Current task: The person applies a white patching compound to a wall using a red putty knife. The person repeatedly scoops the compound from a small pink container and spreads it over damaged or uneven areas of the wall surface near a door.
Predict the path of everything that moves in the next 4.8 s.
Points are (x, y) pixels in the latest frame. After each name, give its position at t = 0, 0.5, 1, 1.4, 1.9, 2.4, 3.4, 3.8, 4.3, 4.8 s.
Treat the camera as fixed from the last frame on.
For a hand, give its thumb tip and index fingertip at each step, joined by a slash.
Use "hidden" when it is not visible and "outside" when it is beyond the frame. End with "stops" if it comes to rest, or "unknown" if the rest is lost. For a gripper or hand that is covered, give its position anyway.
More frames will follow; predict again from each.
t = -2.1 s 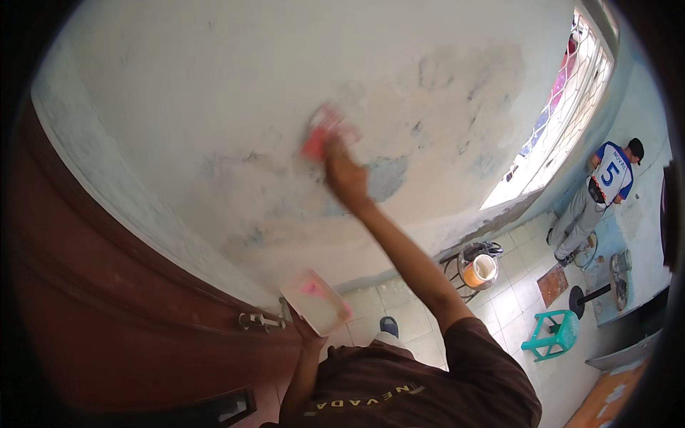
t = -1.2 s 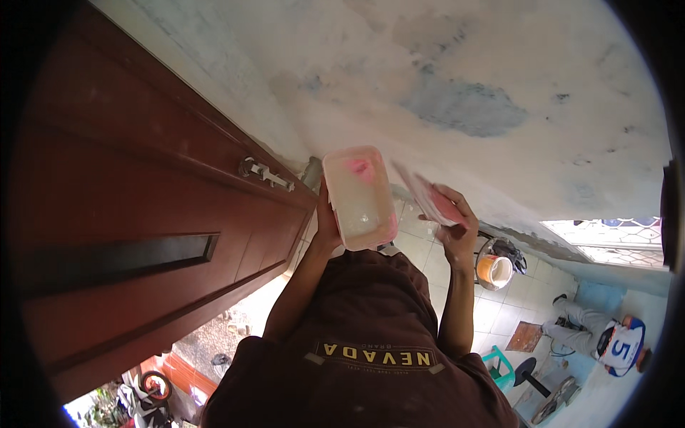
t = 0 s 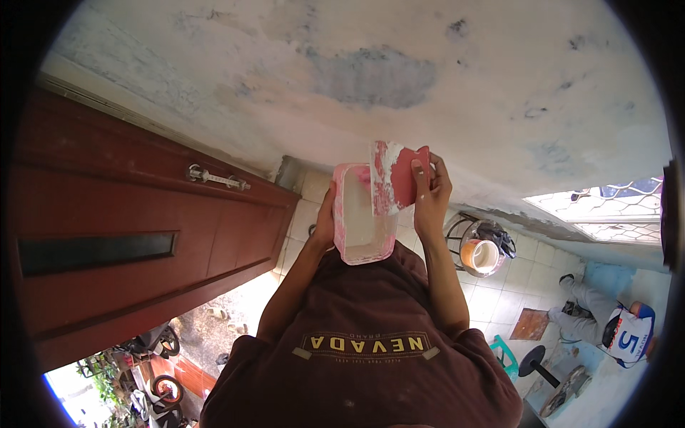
red putty knife: (397, 178) (432, 158) (398, 153) (383, 107) outside hidden (408, 27) outside hidden (516, 101)
small pink container: (364, 213) (346, 219) (308, 199) (276, 182) (288, 161) (280, 163) (287, 187) (291, 187) (286, 178) (274, 179)
left hand: (330, 184)/(358, 181) (314, 191)/(342, 185) (277, 197)/(299, 182) (259, 170)/(286, 158) (263, 140)/(291, 134) (254, 146)/(283, 135) (259, 169)/(284, 159) (264, 170)/(288, 160) (259, 163)/(284, 152) (249, 164)/(272, 153)
right hand: (418, 162)/(418, 157) (452, 160)/(466, 151) (406, 166)/(394, 167) (389, 126)/(374, 131) (527, 8)/(533, 6) unknown

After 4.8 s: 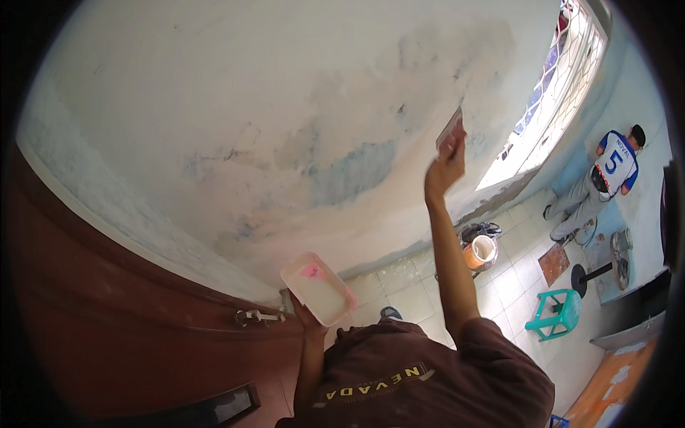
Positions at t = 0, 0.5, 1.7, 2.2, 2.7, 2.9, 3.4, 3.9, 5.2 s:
red putty knife: (451, 132) (350, 132) (310, 168) (293, 176) (376, 62) (303, 182) (307, 103) (324, 247) (330, 270)
small pink container: (318, 289) (311, 297) (323, 291) (346, 287) (350, 296) (339, 295) (316, 299) (299, 291) (324, 293)
left hand: (290, 288)/(303, 270) (288, 295)/(302, 280) (300, 296)/(312, 277) (330, 296)/(337, 278) (335, 306)/(337, 286) (319, 308)/(326, 286) (291, 306)/(303, 283) (286, 291)/(300, 272) (298, 308)/(306, 285)
right hand: (449, 139)/(460, 128) (348, 144)/(352, 121) (326, 180)/(314, 162) (300, 194)/(282, 180) (379, 88)/(373, 58) (314, 197)/(296, 185) (317, 126)/(295, 109) (333, 237)/(333, 231) (336, 269)/(338, 262)

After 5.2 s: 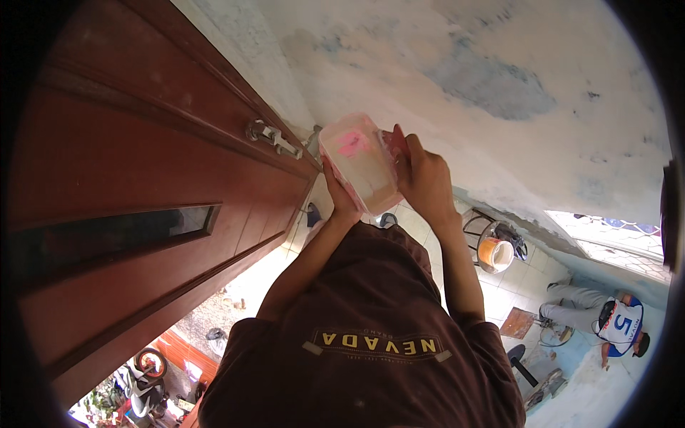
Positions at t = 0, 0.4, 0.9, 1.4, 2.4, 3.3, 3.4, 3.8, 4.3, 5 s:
red putty knife: (393, 150) (351, 153) (376, 138) (368, 151) (457, 176) (490, 189) (485, 189) (489, 194) (451, 182) (410, 35)
small pink container: (362, 165) (356, 171) (348, 160) (360, 158) (430, 171) (442, 197) (445, 197) (438, 189) (388, 204) (342, 175)
left hand: (323, 159)/(350, 142) (322, 162)/(350, 147) (319, 155)/(352, 135) (320, 148)/(353, 129) (402, 153)/(429, 143) (415, 177)/(441, 168) (418, 178)/(441, 167) (415, 174)/(442, 162) (364, 205)/(378, 186) (318, 176)/(336, 157)
right hand: (400, 155)/(408, 150) (363, 162)/(365, 152) (377, 147)/(387, 146) (381, 160)/(390, 159) (463, 179)/(468, 179) (493, 189)/(497, 195) (486, 191)/(489, 195) (502, 189)/(495, 186) (469, 179)/(455, 174) (433, 39)/(415, 30)

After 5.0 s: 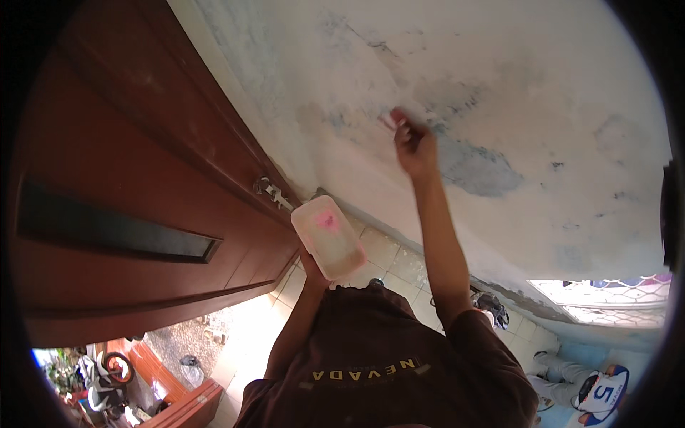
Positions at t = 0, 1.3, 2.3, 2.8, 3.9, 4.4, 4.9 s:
red putty knife: (398, 121) (411, 125) (399, 83) (436, 45) (416, 84) (397, 170) (386, 75)
small pink container: (329, 238) (321, 217) (320, 219) (315, 218) (321, 221) (318, 221) (325, 226)
left hand: (308, 235)/(326, 221) (296, 200)/(322, 199) (298, 201)/(323, 201) (292, 202)/(318, 200) (300, 201)/(326, 201) (294, 205)/(320, 204) (300, 205)/(330, 207)
right hand: (418, 124)/(402, 117) (425, 129)/(405, 119) (425, 91)/(400, 89) (447, 59)/(420, 38) (434, 90)/(413, 75) (412, 163)/(405, 160) (408, 81)/(384, 76)

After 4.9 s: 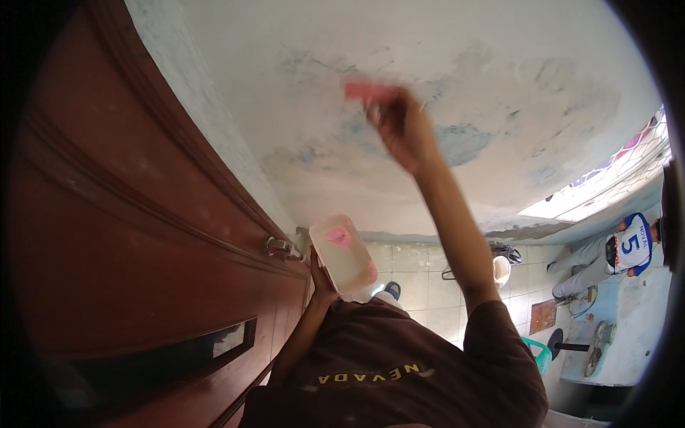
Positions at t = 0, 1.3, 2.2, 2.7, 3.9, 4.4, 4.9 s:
red putty knife: (370, 92) (466, 26) (372, 169) (473, 23) (393, 122) (394, 167) (465, 60)
left hand: (311, 247)/(337, 236) (326, 242)/(352, 233) (304, 260)/(324, 245) (319, 254)/(342, 242) (319, 247)/(345, 238) stops
right hand: (391, 92)/(370, 94) (476, 39)/(456, 29) (387, 155)/(371, 159) (483, 24)/(462, 21) (403, 120)/(391, 118) (412, 155)/(400, 157) (485, 73)/(466, 64)

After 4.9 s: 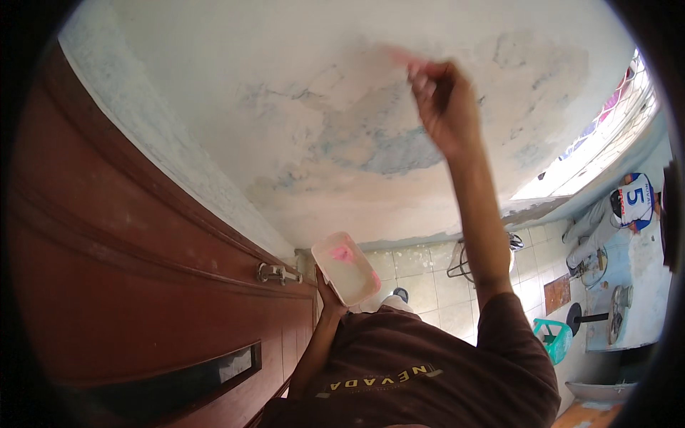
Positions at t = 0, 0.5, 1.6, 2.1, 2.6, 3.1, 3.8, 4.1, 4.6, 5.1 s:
red putty knife: (412, 61) (425, 78) (326, 177) (420, 78) (424, 234) (448, 234) (437, 252) (446, 242) (450, 239) (456, 239)
small pink container: (346, 269) (340, 266) (328, 274) (344, 263) (384, 260) (420, 254) (426, 260) (423, 258) (429, 252) (437, 245)
left hand: (317, 264)/(339, 250) (313, 263)/(334, 250) (297, 273)/(318, 257) (311, 268)/(328, 247) (360, 266)/(370, 243) (398, 264)/(404, 243) (406, 272)/(406, 249) (404, 267)/(410, 244) (412, 267)/(411, 243) (415, 254)/(421, 232)
right hand: (434, 69)/(413, 64) (448, 78)/(424, 77) (339, 167)/(325, 167) (434, 96)/(404, 68) (435, 234)/(431, 225) (453, 232)/(448, 223) (447, 250)/(443, 245) (453, 240)/(453, 235) stops

